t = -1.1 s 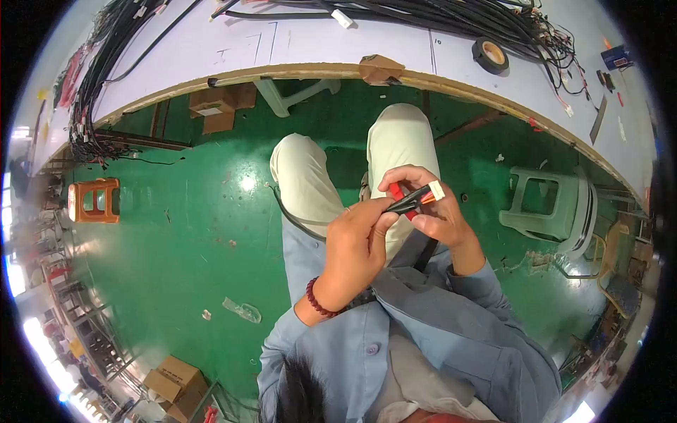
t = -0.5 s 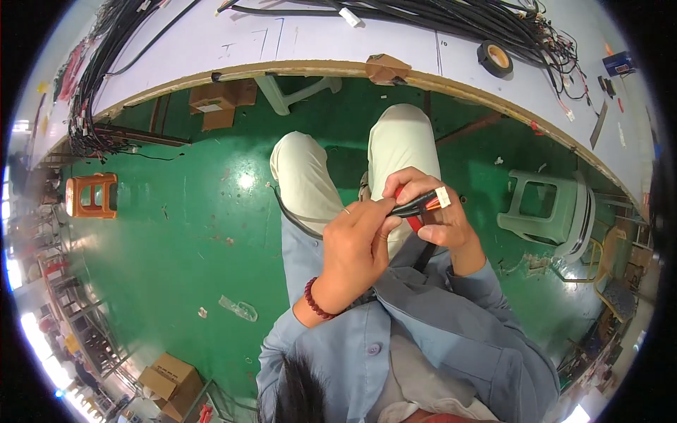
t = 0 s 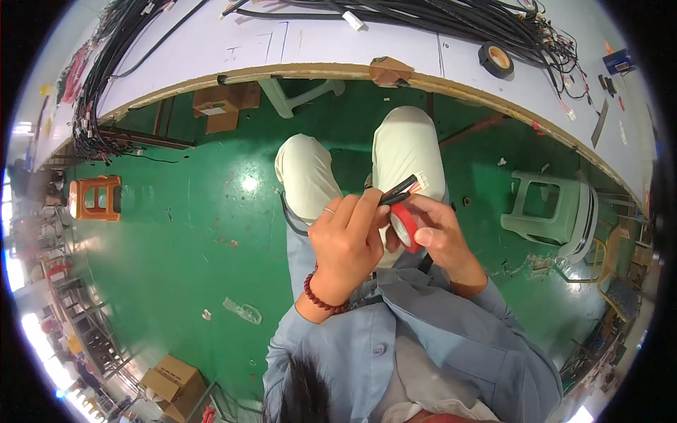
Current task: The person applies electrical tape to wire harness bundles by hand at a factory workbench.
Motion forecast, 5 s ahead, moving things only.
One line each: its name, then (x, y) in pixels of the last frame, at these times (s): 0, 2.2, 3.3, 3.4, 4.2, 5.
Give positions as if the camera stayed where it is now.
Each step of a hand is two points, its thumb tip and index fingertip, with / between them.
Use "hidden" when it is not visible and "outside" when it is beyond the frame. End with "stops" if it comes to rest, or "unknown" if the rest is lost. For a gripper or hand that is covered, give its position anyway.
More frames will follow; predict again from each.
black wire harness with white connectors: (396, 194) (410, 239) (320, 137) (316, 133) (311, 169) (289, 139)
red tape roll: (404, 227) (405, 207) (519, 83) (518, 82) (534, 89) (534, 89)
left hand: (375, 205)/(378, 197) (386, 242)/(385, 228) (329, 163)/(331, 145) (327, 159)/(329, 141) (314, 178)/(315, 161) (285, 158)/(297, 142)
right hand: (415, 236)/(389, 204) (396, 231)/(392, 218) (515, 78)/(519, 71) (513, 77)/(517, 70) (573, 96)/(570, 88) outside

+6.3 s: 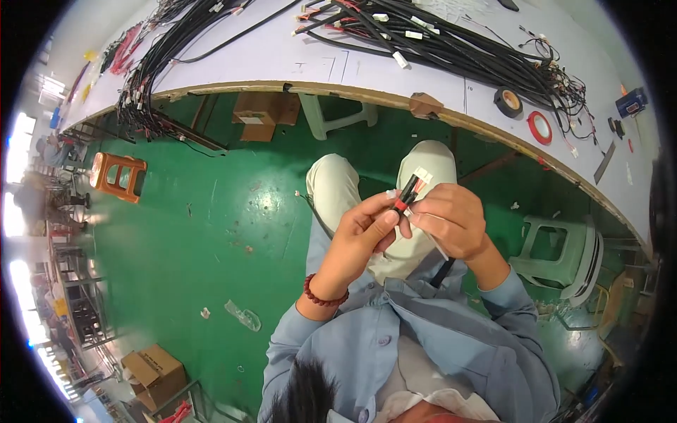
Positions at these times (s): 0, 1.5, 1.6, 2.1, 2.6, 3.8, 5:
black wire harness with white connectors: (406, 197) (415, 195) (418, 195) (411, 227) (403, 234) (353, 172) (406, 186)
white zip tie: (428, 235) (399, 197) (396, 195) (411, 223) (406, 226) hidden hidden
left hand: (391, 214)/(404, 196) (402, 214)/(403, 192) (403, 216)/(404, 195) (401, 231)/(407, 221) (396, 240)/(402, 230) (339, 195)/(324, 166) (395, 204)/(406, 189)
right hand: (418, 225)/(418, 218) (410, 214)/(425, 217) (407, 208)/(423, 212) (415, 198)/(414, 199) (401, 205)/(400, 209) (375, 200)/(345, 192) (507, 118)/(515, 108)

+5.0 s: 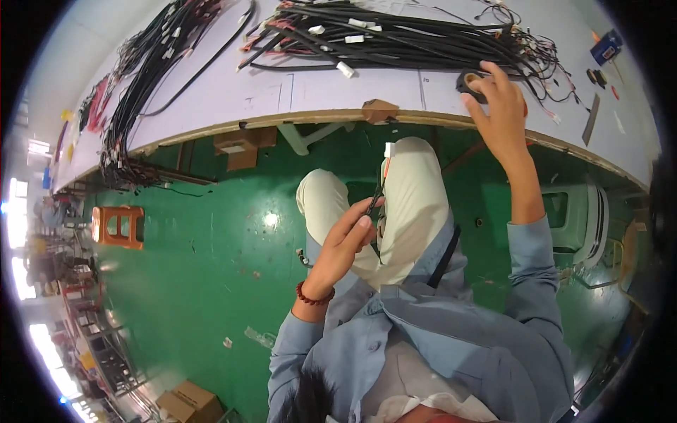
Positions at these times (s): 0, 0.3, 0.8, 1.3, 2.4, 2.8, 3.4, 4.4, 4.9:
black wire harness with white connectors: (377, 198) (374, 207) (390, 230) (388, 231) (376, 232) (379, 244) (378, 239) (367, 206) (380, 221)
black tape roll: (472, 86) (410, 211) (399, 234) (384, 222) (459, 93) (459, 93) (459, 93) (459, 95) (389, 231)
left hand: (368, 220)/(378, 200) (361, 223)/(363, 196) (379, 244)/(361, 204) (376, 244)/(362, 208) (368, 246)/(369, 233) (369, 252)/(374, 241) (375, 246)/(373, 247) (355, 217)/(362, 230) (368, 226)/(374, 240)
right hand: (471, 100)/(477, 88) (426, 213)/(411, 194) (396, 224)/(382, 225) (395, 237)/(373, 211) (395, 233)/(389, 219) (400, 241)/(398, 235) (401, 233)/(397, 226) (460, 105)/(454, 74) (385, 221)/(374, 227)

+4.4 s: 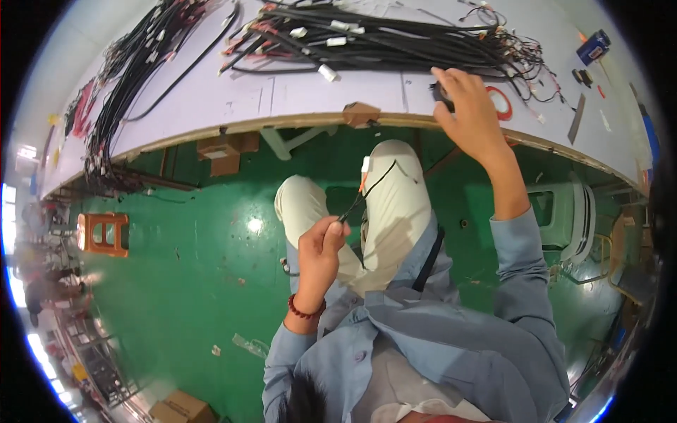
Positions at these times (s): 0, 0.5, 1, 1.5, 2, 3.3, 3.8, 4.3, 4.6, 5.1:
black wire harness with white connectors: (350, 209) (364, 225) (366, 230) (372, 236) (367, 226) (364, 239) (364, 242) (360, 238) (366, 242) (364, 233)
black tape roll: (443, 96) (373, 234) (369, 229) (379, 240) (370, 245) (360, 225) (370, 241) (362, 219) (365, 226) (405, 165)
left hand: (338, 221)/(346, 234) (352, 230)/(358, 243) (355, 237)/(360, 253) (360, 240)/(364, 254) (345, 236)/(351, 231) (353, 247)/(354, 250) (353, 249)/(357, 254) (349, 247)/(351, 234) (353, 250)/(356, 246) (347, 238)/(346, 231)
right hand: (444, 106)/(439, 75) (369, 224)/(358, 230) (381, 243)/(351, 218) (390, 257)/(366, 232) (386, 252)/(373, 215) (405, 234)/(391, 267) (373, 265)/(352, 234) (406, 231)/(388, 248) (373, 261)/(365, 220) (364, 240)/(358, 243)

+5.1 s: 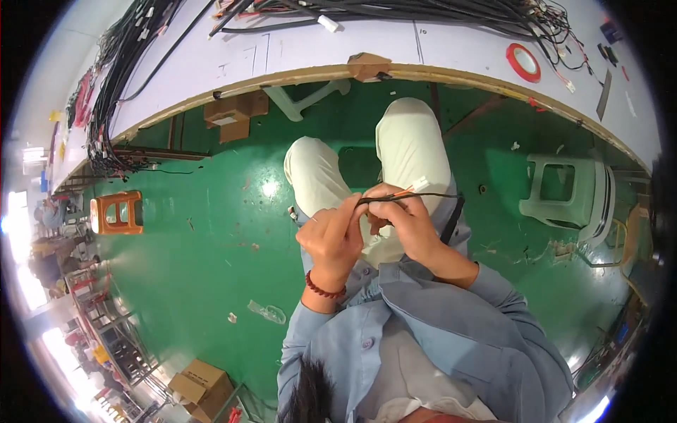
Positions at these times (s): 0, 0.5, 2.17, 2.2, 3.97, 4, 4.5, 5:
black wire harness with white connectors: (377, 199) (237, 191) hidden hidden hidden hidden hidden hidden
black tape roll: (424, 124) (470, 49) stops
black wire harness with white connectors: hidden hidden (259, 37) (265, 57) outside outside (260, 259) (323, 165)
left hand: (358, 204)/(357, 197) (236, 198)/(250, 195) (297, 93)/(280, 58) (308, 94)/(290, 56) (191, 18)/outside (177, 25)/outside (114, 192)/(120, 168) (322, 182)/(329, 172)
right hand: (376, 207)/(370, 211) (465, 44)/(466, 34) (265, 31)/(250, 8) (272, 47)/(253, 20) unknown

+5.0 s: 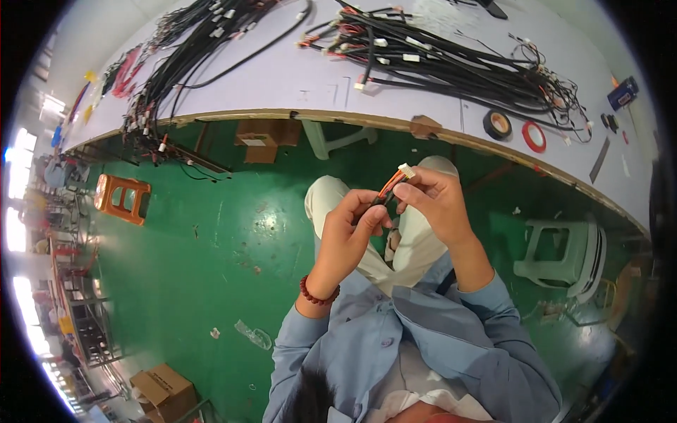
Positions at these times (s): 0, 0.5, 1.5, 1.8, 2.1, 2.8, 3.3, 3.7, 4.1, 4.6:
black wire harness with white connectors: (383, 196) (404, 206) (437, 226) (444, 220) (444, 222) (445, 223) (444, 222) (444, 221) (431, 214) (434, 218)
left hand: (379, 209)/(383, 203) (400, 214)/(399, 203) (431, 232)/(437, 220) (440, 230)/(443, 219) (439, 230)/(444, 219) (440, 234)/(442, 224) (442, 234)/(446, 221) (440, 233)/(444, 224) (430, 225)/(435, 224) (428, 227)/(437, 231)
right hand: (399, 191)/(394, 192) (432, 208)/(429, 195) (441, 223)/(457, 193) (451, 219)/(468, 187) (453, 217)/(466, 185) (451, 220)/(463, 189) (445, 223)/(458, 196) (448, 219)/(460, 191) (443, 214)/(449, 187) (437, 220)/(447, 188)

